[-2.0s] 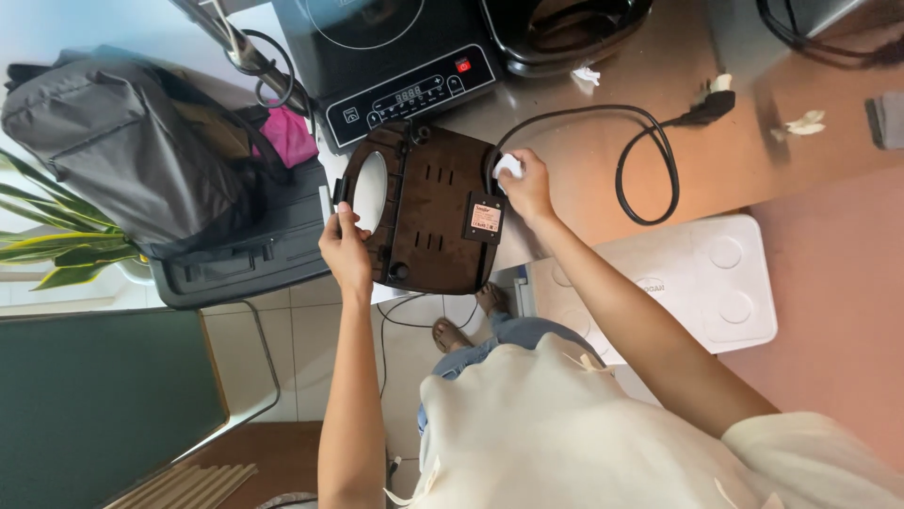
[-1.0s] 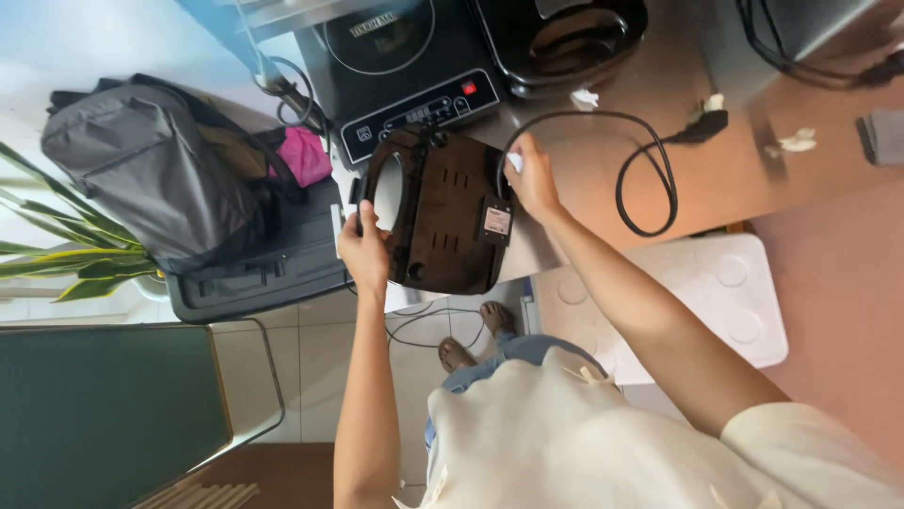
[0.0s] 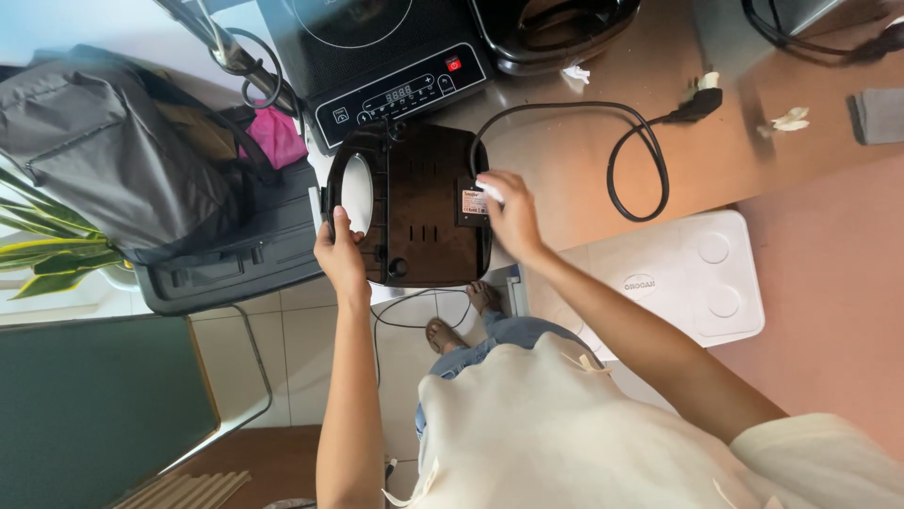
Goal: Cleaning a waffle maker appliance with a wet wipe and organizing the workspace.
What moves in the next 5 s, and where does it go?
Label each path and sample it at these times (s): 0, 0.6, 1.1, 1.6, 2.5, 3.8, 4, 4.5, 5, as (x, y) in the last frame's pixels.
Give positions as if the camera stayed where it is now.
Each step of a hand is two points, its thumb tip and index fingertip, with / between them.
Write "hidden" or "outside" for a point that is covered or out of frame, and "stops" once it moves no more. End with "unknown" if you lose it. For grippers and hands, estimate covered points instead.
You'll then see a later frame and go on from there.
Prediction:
black waffle maker with power cord: (412, 206) (414, 203) (434, 210) (449, 209) (438, 205) stops
white wet wipe: (489, 189) (501, 186) (511, 175) (440, 132) (466, 129) (458, 130) (464, 127) (446, 131) (456, 136)
left hand: (337, 208)/(352, 222) (337, 206)/(351, 220) (374, 204)/(388, 225) (410, 192)/(418, 216) (430, 184)/(423, 214) (416, 187)/(412, 217) (413, 186)/(408, 219) (410, 185)/(407, 215) (406, 185)/(405, 215)
right hand: (489, 194)/(483, 176) (504, 183)/(494, 170) (495, 175)/(495, 173) (438, 140)/(434, 132) (489, 142)/(460, 147) (461, 130)/(454, 130) (464, 129)/(456, 124) (456, 145)/(438, 139) (457, 132)/(444, 127)

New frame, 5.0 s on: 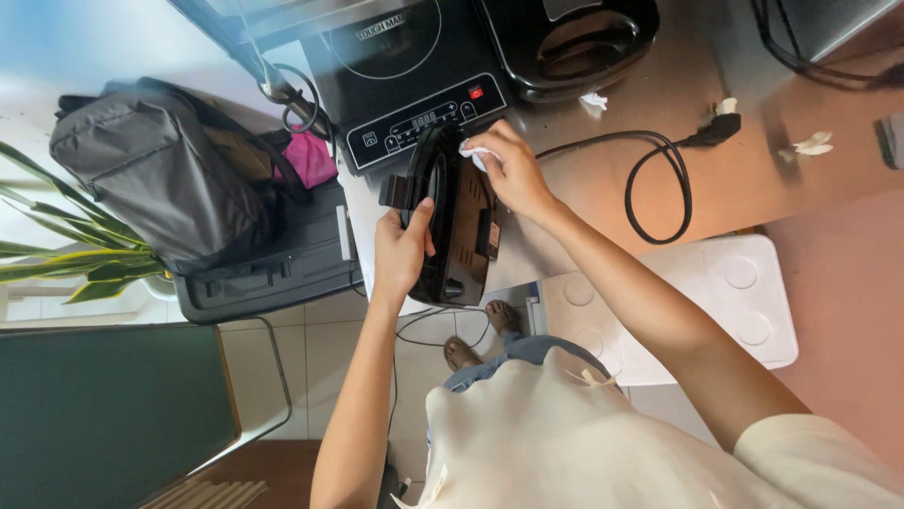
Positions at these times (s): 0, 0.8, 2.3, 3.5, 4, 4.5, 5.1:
white wet wipe: (477, 156) (464, 143) (465, 242) (476, 155) (463, 152) (490, 135) (476, 171)
right hand: (479, 152)/(466, 147) (472, 156)/(451, 158) (449, 260)/(447, 254) (469, 160)/(473, 127) (479, 158)/(463, 132) (498, 132)/(493, 123) (464, 169)/(461, 158)

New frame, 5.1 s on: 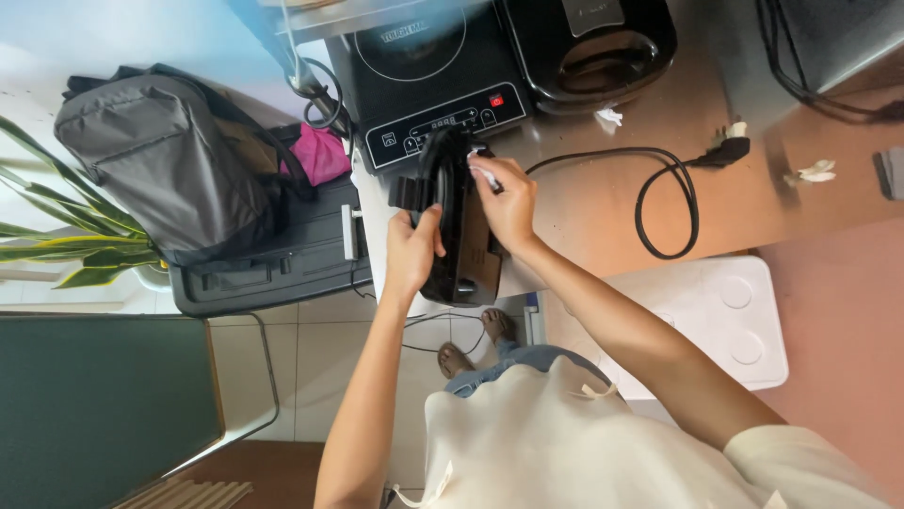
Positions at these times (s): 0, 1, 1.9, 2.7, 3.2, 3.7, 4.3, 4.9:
black waffle maker with power cord: (458, 222) (460, 227) (461, 233) (465, 227) (463, 228) (448, 247) (481, 210) (522, 174)
white wet wipe: (487, 174) (506, 169) (499, 154) (521, 144) (532, 157) stops
left hand: (436, 208)/(434, 240) (414, 213)/(416, 243) (413, 227)/(415, 259) (425, 225)/(402, 179) (390, 204)/(425, 225) (376, 250)/(404, 276) (473, 256)/(475, 267) (464, 267)/(482, 284)
right hand: (473, 172)/(471, 161) (502, 178)/(496, 164) (492, 146)/(486, 135) (520, 127)/(524, 108) (558, 172)/(564, 158) (738, 158)/(739, 149) (613, 163)/(601, 162) (570, 198)/(578, 191)

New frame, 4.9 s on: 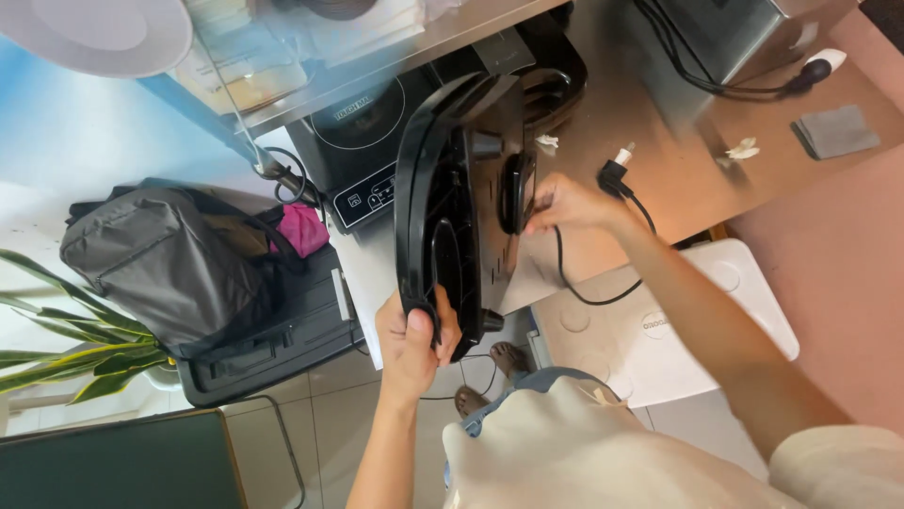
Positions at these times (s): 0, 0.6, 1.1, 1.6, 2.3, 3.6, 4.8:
black waffle maker with power cord: (455, 219) (480, 222) (471, 208) (570, 276) (555, 162) (793, 134) (802, 382)
left hand: (414, 314)/(442, 324) (459, 311)/(467, 316) (444, 290)/(456, 303) (513, 391)/(499, 367) (594, 242)/(562, 217) (751, 247)/(734, 210) (664, 165)/(662, 145)
right hand: (528, 220)/(535, 213) (554, 131)/(554, 144) (561, 148)/(565, 137) (621, 116)/(620, 112) (689, 166)/(688, 151) (790, 265)/(750, 251) (793, 488)/(770, 438)

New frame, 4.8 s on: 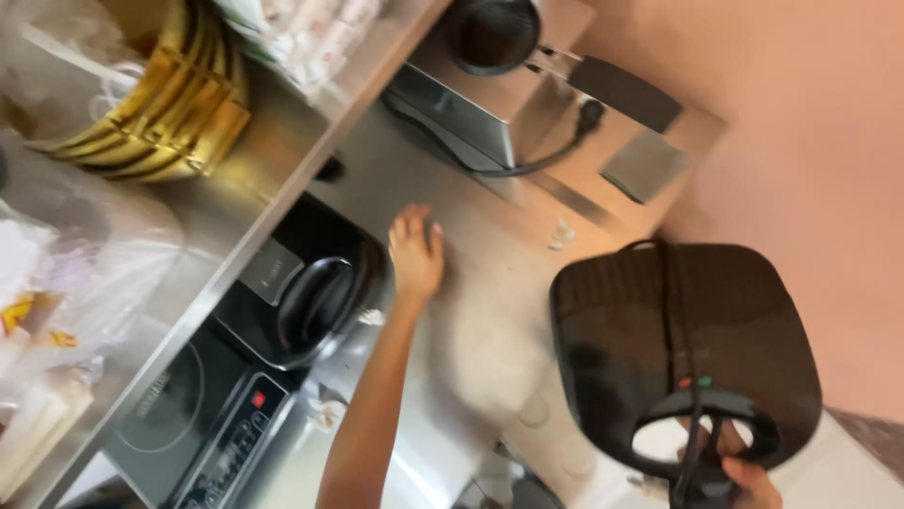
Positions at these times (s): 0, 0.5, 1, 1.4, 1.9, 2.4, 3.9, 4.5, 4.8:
black waffle maker with power cord: (684, 361) (598, 300) (525, 248) (455, 170) (387, 127) (385, 133) (319, 138) stops
left hand: (440, 234)/(427, 215) (423, 181)/(426, 182) (352, 185)/(339, 175) (348, 179)/(336, 168) (327, 169)/(319, 159) (325, 164)/(320, 156) (362, 389)/(366, 355) (342, 442)/(343, 425) (339, 431)/(341, 416)

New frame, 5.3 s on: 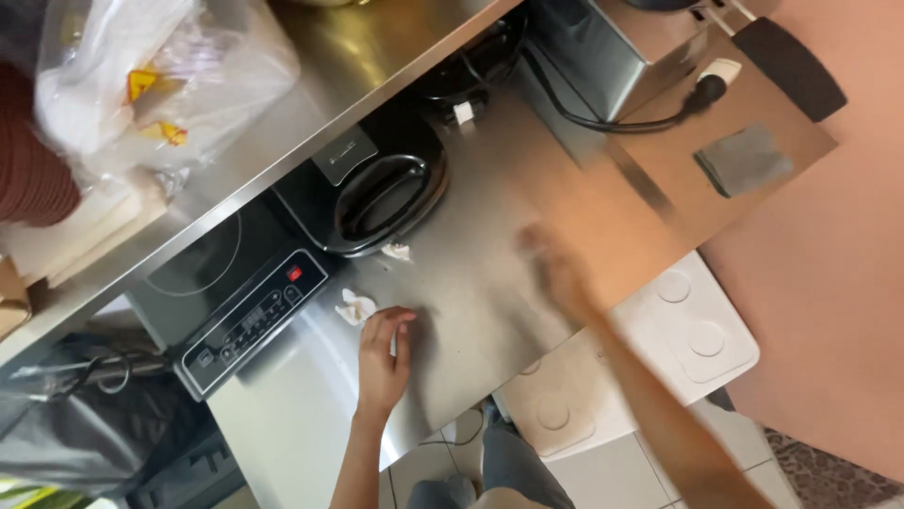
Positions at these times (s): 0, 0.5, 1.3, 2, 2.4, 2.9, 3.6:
white wet wipe: (355, 307) (355, 307) hidden hidden (434, 207) (488, 203) (576, 188)
left hand: (398, 325)/(406, 313) (356, 331)/(360, 315) (382, 298)/(358, 277) (330, 368)/(327, 353) (331, 379)/(331, 370) (365, 405)/(366, 394) (346, 379)/(348, 372)
right hand: (599, 228)/(585, 210) (501, 296)/(477, 268) (375, 302)/(347, 279) (448, 266)/(423, 258) (459, 204)/(448, 186) (503, 187)/(492, 180) (587, 185)/(576, 173)

